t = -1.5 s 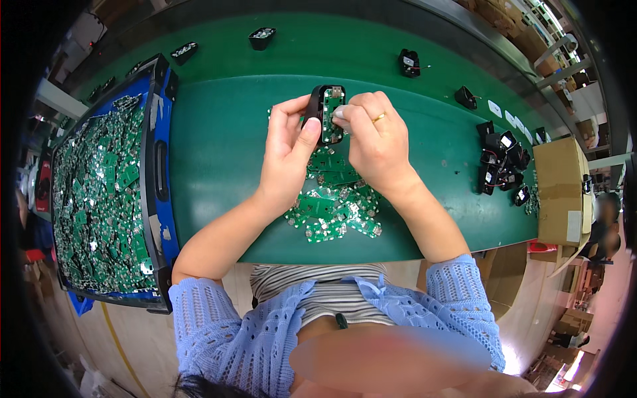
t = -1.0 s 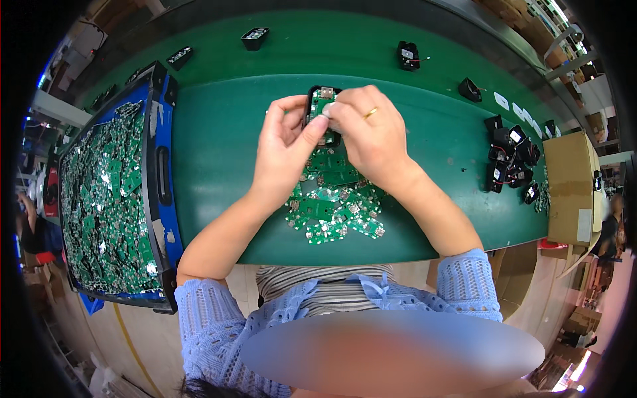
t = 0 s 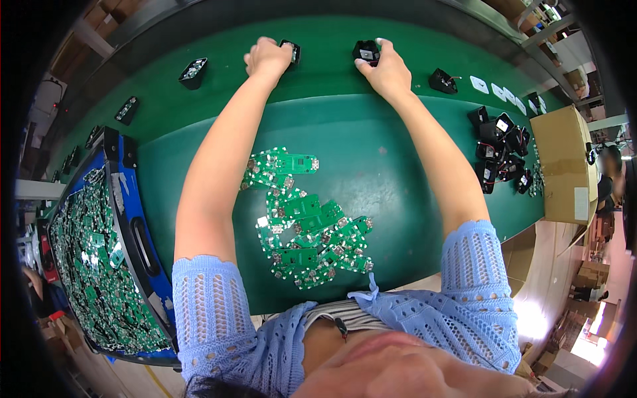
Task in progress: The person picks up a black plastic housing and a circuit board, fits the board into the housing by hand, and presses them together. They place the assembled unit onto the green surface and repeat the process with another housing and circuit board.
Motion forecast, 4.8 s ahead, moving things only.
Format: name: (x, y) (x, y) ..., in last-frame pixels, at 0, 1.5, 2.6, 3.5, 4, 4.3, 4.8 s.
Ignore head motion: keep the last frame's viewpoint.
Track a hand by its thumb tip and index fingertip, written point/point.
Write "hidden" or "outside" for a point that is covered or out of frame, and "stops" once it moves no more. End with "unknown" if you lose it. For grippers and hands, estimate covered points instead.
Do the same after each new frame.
black plastic housing: (289, 55) (216, 107) stops
green circuit board: (291, 50) (214, 101) stops
black plastic housing: (366, 53) (272, 167) (275, 182) (295, 172) (280, 189) (277, 208) (281, 200)
green circuit board: hidden (322, 130) (296, 163) (301, 155) (302, 179) (300, 182) (308, 187)
left hand: (287, 43)/(271, 41) (264, 146)/(273, 136) (277, 156)/(275, 149) (285, 155)/(288, 144) (298, 172)/(292, 154) (294, 180)/(298, 171) (304, 184)/(301, 175)
right hand: (355, 62)/(383, 42) (334, 130)/(326, 115) (327, 171)/(327, 174) (324, 159)/(330, 170) (315, 170)/(318, 161) (323, 173)/(321, 170) (320, 182)/(323, 176)

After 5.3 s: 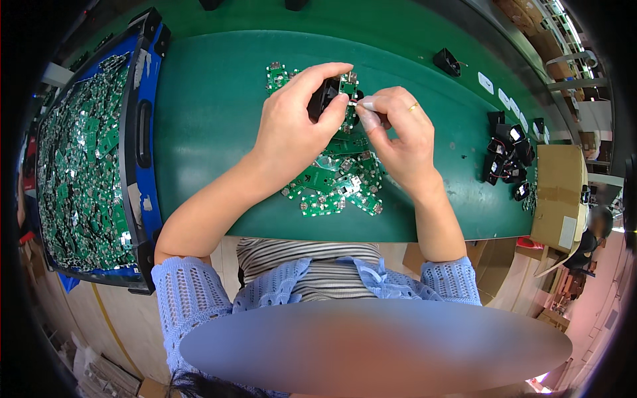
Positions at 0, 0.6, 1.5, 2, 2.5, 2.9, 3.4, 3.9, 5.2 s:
black plastic housing: (326, 99) (329, 104) (336, 87) (346, 98) (339, 98) (342, 96) (352, 101) (347, 58) outside
green circuit board: (348, 98) (353, 99) (373, 82) (350, 117) (349, 109) (376, 103) (372, 100) (386, 54) outside
black plastic housing: (447, 62) (447, 62) (447, 62) (447, 62) (447, 62) (447, 62) (447, 62) (447, 62) (409, 75)
left hand: (343, 98)/(345, 71) (348, 102)/(353, 75) (352, 94)/(349, 64) (346, 92)/(355, 92) (342, 96)/(334, 89) (342, 93)/(343, 88) (353, 105)/(348, 86) (370, 50)/(368, 42) (378, 58)/(376, 51)
right hand: (365, 109)/(369, 104) (362, 115)/(365, 109) (367, 95)/(380, 77) (364, 124)/(370, 99) (365, 115)/(365, 101) (371, 108)/(377, 103) (366, 104)/(372, 99) (368, 67)/(379, 41) (405, 85)/(409, 66)

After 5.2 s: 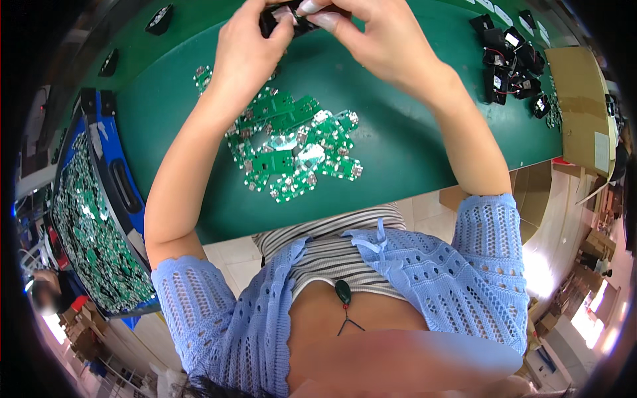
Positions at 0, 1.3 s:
black plastic housing: (289, 19) (239, 66)
left hand: (292, 9)/(288, 3) (248, 58)/(249, 54)
right hand: (324, 26)/(317, 2) (343, 23)/(339, 20)

